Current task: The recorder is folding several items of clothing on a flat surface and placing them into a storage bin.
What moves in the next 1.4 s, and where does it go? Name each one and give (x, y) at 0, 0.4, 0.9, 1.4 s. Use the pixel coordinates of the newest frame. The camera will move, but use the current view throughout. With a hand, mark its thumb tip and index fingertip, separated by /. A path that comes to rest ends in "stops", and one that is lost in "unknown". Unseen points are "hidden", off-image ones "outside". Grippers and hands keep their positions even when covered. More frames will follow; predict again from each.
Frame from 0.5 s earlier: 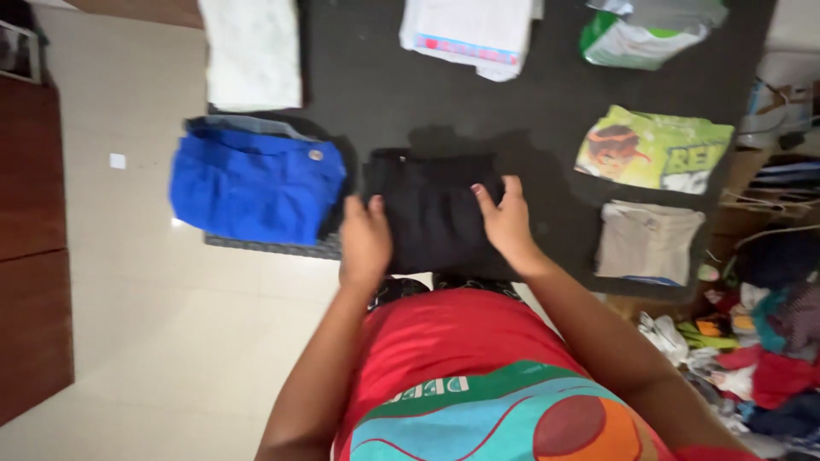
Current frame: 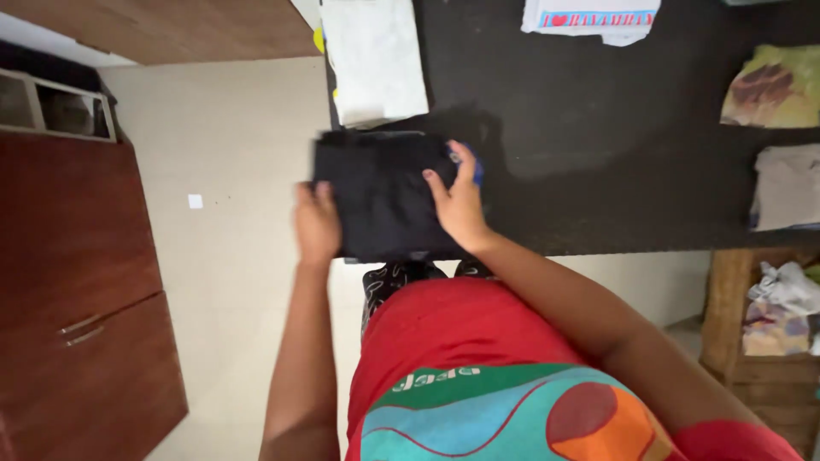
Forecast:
left hand: (328, 186)/(320, 190) (337, 188)/(322, 189) (399, 208)/(375, 163) (445, 238)/(442, 192)
right hand: (431, 174)/(460, 144) (431, 175)/(463, 146) (401, 210)/(405, 169) (472, 243)/(489, 205)

